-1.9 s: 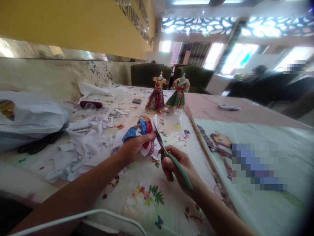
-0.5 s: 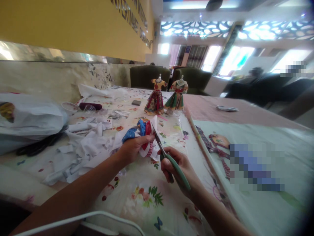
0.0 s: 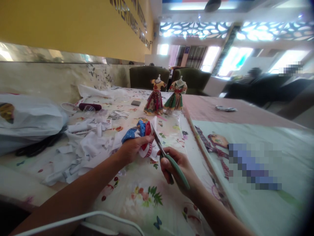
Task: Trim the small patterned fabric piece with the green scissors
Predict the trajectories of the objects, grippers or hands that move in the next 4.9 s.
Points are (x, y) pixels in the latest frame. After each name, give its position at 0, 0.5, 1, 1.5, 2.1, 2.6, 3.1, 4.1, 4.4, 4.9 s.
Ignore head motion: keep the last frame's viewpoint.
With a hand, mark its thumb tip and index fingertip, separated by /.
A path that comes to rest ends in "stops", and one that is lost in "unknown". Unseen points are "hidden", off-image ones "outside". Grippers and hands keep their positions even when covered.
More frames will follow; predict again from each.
green-handled scissors: (168, 157) (174, 152) (191, 141) (191, 141) (224, 154) (189, 164) (183, 170) (168, 169) (167, 168) (165, 162)
blue and red patterned fabric piece: (141, 132) (147, 131) (160, 127) (162, 128) (173, 100) (172, 140) (168, 141) (161, 138) (160, 138) (155, 134)
left hand: (156, 137)/(156, 135) (154, 134)/(151, 132) (146, 130)/(144, 125) (140, 111)/(135, 111) (177, 70)/(176, 67) (143, 128)/(140, 126) (158, 141)/(159, 139) (154, 144)/(155, 138) (151, 141)/(152, 134) (148, 135)/(143, 123)
right hand: (159, 158)/(160, 158) (164, 148)/(166, 151) (183, 134)/(182, 140) (181, 136)/(184, 138) (210, 162)/(210, 157) (176, 170)/(185, 168) (173, 176)/(179, 173) (160, 171)/(166, 169) (160, 170)/(165, 167) (156, 164)/(159, 161)

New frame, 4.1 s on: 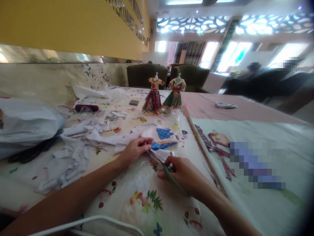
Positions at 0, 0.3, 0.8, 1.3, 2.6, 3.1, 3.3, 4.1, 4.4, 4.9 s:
green-handled scissors: (168, 172) (167, 170) (164, 164) (162, 159) (169, 159) (163, 160) stops
blue and red patterned fabric piece: (159, 140) (158, 140) (153, 136) (149, 133) (143, 128) (145, 129) (146, 129) (149, 131) stops
left hand: (152, 146)/(154, 140) (150, 143)/(151, 136) (146, 137)/(141, 124) (143, 133)/(135, 119) (135, 126)/(126, 110) (138, 129)/(130, 112) (138, 129)/(131, 113) (140, 132)/(134, 116) (143, 134)/(135, 116) (144, 135)/(136, 116)
right hand: (160, 174)/(165, 171) (159, 173)/(165, 170) (155, 167)/(158, 163) (155, 162)/(156, 161) (166, 166)/(161, 166) (159, 166)/(157, 165) (160, 168)/(156, 165) (158, 170)/(156, 165) (157, 170)/(156, 163) (156, 168)/(156, 162)

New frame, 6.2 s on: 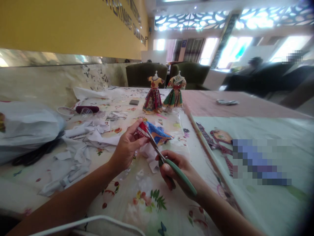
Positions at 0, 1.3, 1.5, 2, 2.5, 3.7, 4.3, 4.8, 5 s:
left hand: (149, 138)/(142, 119) (148, 138)/(143, 120) (148, 138)/(144, 119) (147, 140)/(145, 121) (148, 140)/(146, 122) (148, 141)/(147, 124) (147, 140)/(145, 122) stops

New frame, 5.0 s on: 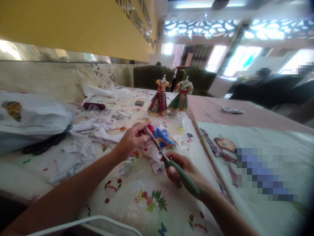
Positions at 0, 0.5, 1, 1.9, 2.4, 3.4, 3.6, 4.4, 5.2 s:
left hand: (152, 138)/(152, 122) (152, 136)/(147, 118) (152, 138)/(148, 120) (151, 140)/(150, 123) (151, 134)/(147, 120) (150, 136)/(147, 118) (150, 135)/(147, 118) (153, 140)/(151, 121) (154, 142)/(153, 123)

